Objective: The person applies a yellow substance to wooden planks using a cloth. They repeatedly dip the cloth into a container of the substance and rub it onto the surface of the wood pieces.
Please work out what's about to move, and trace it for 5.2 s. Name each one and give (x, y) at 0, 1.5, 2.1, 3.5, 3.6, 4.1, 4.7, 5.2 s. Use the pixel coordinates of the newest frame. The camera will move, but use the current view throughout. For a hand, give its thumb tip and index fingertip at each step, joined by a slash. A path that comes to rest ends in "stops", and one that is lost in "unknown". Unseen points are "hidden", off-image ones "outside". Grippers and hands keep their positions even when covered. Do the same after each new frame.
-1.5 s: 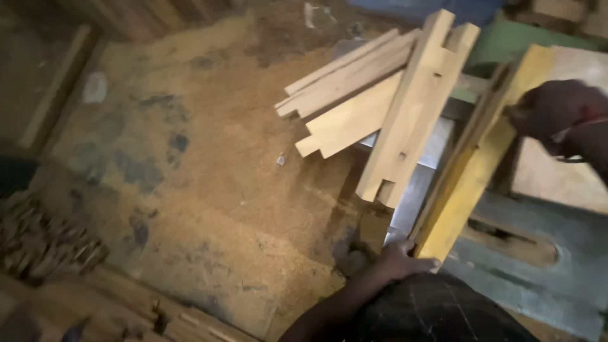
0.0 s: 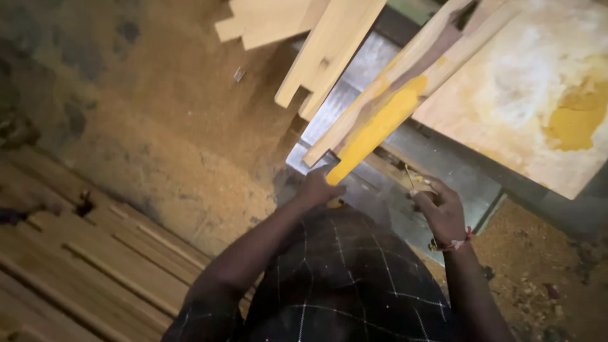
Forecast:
yellow-coated wooden plank assembly: (404, 87) (400, 98) (391, 104) (366, 76) stops
square plywood board with yellow putty: (532, 85) (532, 85) (532, 85) (485, 126) (485, 133) (503, 205) (550, 248) (592, 227)
reddish putty scraper with white cloth: (412, 181) (442, 169) (425, 181) (517, 220) (523, 221) (518, 291) (580, 331) outside
left hand: (345, 190)/(335, 167) (356, 109)/(356, 109) (353, 116)/(356, 112) (381, 122)/(386, 108) (384, 117)/(380, 116) (406, 169)/(398, 173) (446, 208)/(432, 203) (454, 248)/(452, 238)
right hand: (415, 194)/(414, 178) (439, 177)/(438, 175) (422, 187)/(428, 181) (543, 223)/(536, 215) (546, 226)/(538, 218) (538, 295)/(527, 289) outside outside

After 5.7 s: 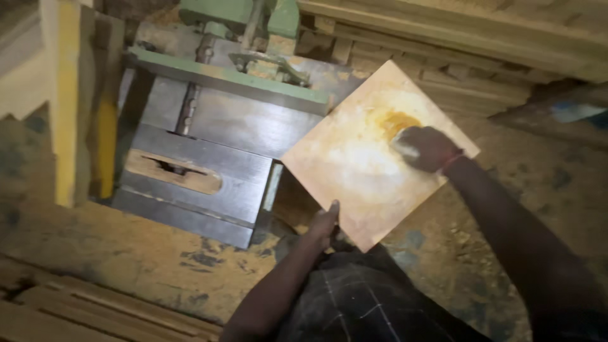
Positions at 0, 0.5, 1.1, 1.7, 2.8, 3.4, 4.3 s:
square plywood board with yellow putty: (380, 157) (372, 151) (375, 151) (387, 153) (379, 154) (390, 133) (387, 94)
reddish putty scraper with white cloth: (404, 144) (413, 138) (395, 172) (334, 155) (463, 167) (474, 121) (436, 28)
left hand: (335, 199)/(336, 210) (335, 198)/(341, 200) (339, 211)/(334, 218) (351, 217)/(354, 208) (340, 199)/(351, 202) (325, 182)/(328, 183) (356, 171)/(376, 173)
right hand: (405, 157)/(400, 139) (410, 141)/(415, 129) (386, 171)/(373, 169) (332, 171)/(332, 158) (477, 158)/(468, 163) (488, 103)/(477, 100) (446, 9)/(428, 10)

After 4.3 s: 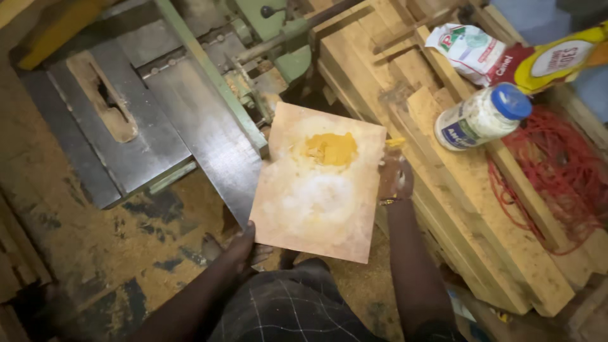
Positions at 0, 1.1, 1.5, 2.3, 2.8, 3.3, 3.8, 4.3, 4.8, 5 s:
yellow-coated wooden plank assembly: (52, 24) (52, 24) (52, 24) (52, 24) (52, 24) outside outside outside outside outside
square plywood board with yellow putty: (319, 182) (330, 170) stops
reddish putty scraper with white cloth: (390, 166) (389, 181) (288, 198) (132, 140) (46, 44) (45, 37) outside (1, 14) (32, 52) (36, 35)
left hand: (253, 221)/(268, 235) (272, 230)/(277, 239) (248, 223)/(253, 229) (71, 158)/(79, 160) (24, 68)/(31, 73) (30, 70)/(52, 79) (25, 67)/(52, 79) (31, 71)/(52, 80) (3, 22)/(20, 2) (13, 33)/(25, 17)
right hand: (405, 160)/(394, 150) (398, 168)/(387, 168) (297, 185)/(284, 181) (140, 125)/(128, 123) (41, 60)/(50, 39) (29, 56)/(37, 38) outside outside/(17, 14) (7, 52)/(48, 58) (16, 36)/(47, 41)

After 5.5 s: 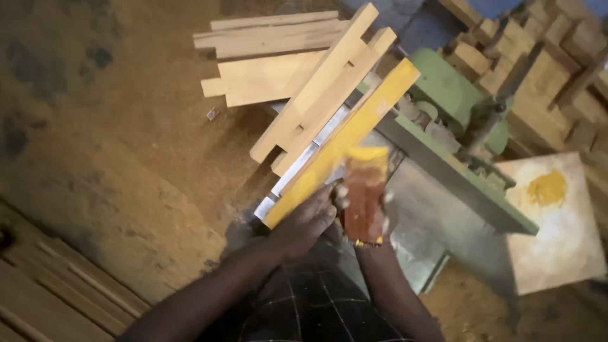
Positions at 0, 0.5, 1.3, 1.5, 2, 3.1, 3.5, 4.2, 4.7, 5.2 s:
yellow-coated wooden plank assembly: (342, 143) (339, 137) (340, 150) (334, 155) (332, 140) (338, 144) (336, 143) (343, 143) (335, 149) (336, 143)
reddish putty scraper with white cloth: (364, 195) (365, 141) (358, 147) (368, 127) (336, 157) (374, 205) (396, 95) (447, 83) (418, 91) (436, 55)
left hand: (331, 213)/(332, 190) (285, 204)/(285, 192) (280, 233)/(277, 220) (278, 236)/(276, 221) (270, 220)/(270, 211) (288, 189)/(280, 184) (270, 218)/(263, 206) (280, 225)/(272, 218) (282, 225)/(276, 212) (279, 226)/(273, 219)
right hand: (394, 193)/(368, 167) (364, 164)/(367, 140) (359, 166)/(358, 149) (355, 137)/(367, 132) (330, 160)/(348, 156) (376, 201)/(374, 192) (394, 121)/(388, 98) (422, 112)/(405, 94) (418, 103)/(403, 84) (406, 86)/(412, 80)

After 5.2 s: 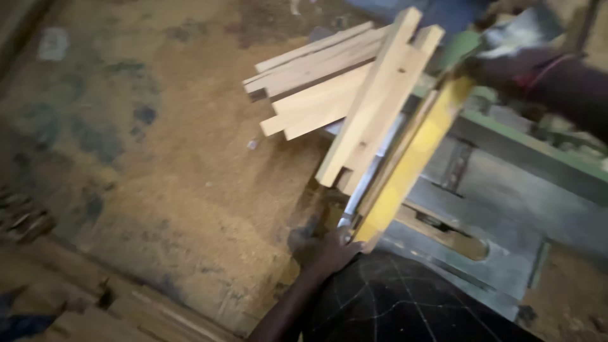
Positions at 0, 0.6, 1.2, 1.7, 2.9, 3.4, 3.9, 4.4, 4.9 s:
yellow-coated wooden plank assembly: (413, 157) (417, 145) (407, 157) (411, 159) (413, 149) (413, 150) (413, 151) (433, 161) (447, 162)
reddish putty scraper with white cloth: (499, 43) (460, 144) (387, 234) (386, 230) (406, 246) (441, 228) (472, 240) (481, 237) (485, 249)
left hand: (361, 246)/(351, 239) (353, 243)/(344, 240) (360, 251)/(359, 242) (359, 255)/(362, 241) (341, 235)/(342, 239) (340, 234)/(344, 233) (330, 226)/(334, 231) (359, 248)/(355, 251) (392, 258)/(372, 252)
right hand: (470, 82)/(472, 73) (469, 161)/(458, 147) (393, 257)/(385, 233) (374, 248)/(383, 223) (398, 257)/(413, 238) (433, 236)/(446, 219) (468, 249)/(472, 231) (477, 244)/(481, 229) (479, 258)/(486, 242)

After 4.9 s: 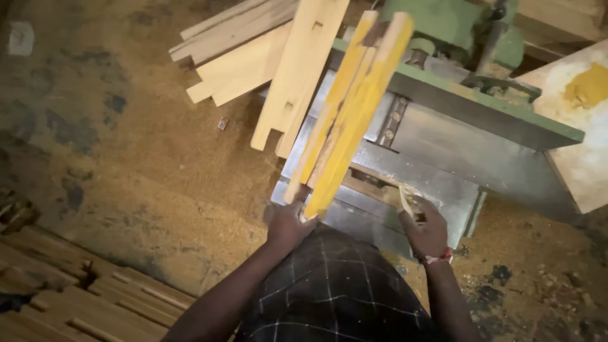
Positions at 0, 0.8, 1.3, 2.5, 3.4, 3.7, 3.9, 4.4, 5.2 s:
reddish putty scraper with white cloth: (409, 202) (398, 195) (366, 192) (353, 185) (411, 140) (412, 90) (408, 47) (420, 25) outside
left hand: (321, 217)/(304, 214) (328, 216)/(313, 209) (321, 214)/(310, 209) (305, 199)/(307, 201) (394, 290)/(434, 276) (367, 226)/(377, 197) (322, 186)/(310, 172) (308, 191)/(294, 185) (310, 191)/(295, 183)
right hand: (402, 211)/(411, 196) (394, 205)/(398, 187) (365, 207)/(368, 185) (351, 197)/(358, 180) (410, 147)/(419, 126) (405, 106)/(411, 79) (406, 72)/(400, 46) (409, 56)/(391, 47) (393, 29)/(379, 29)

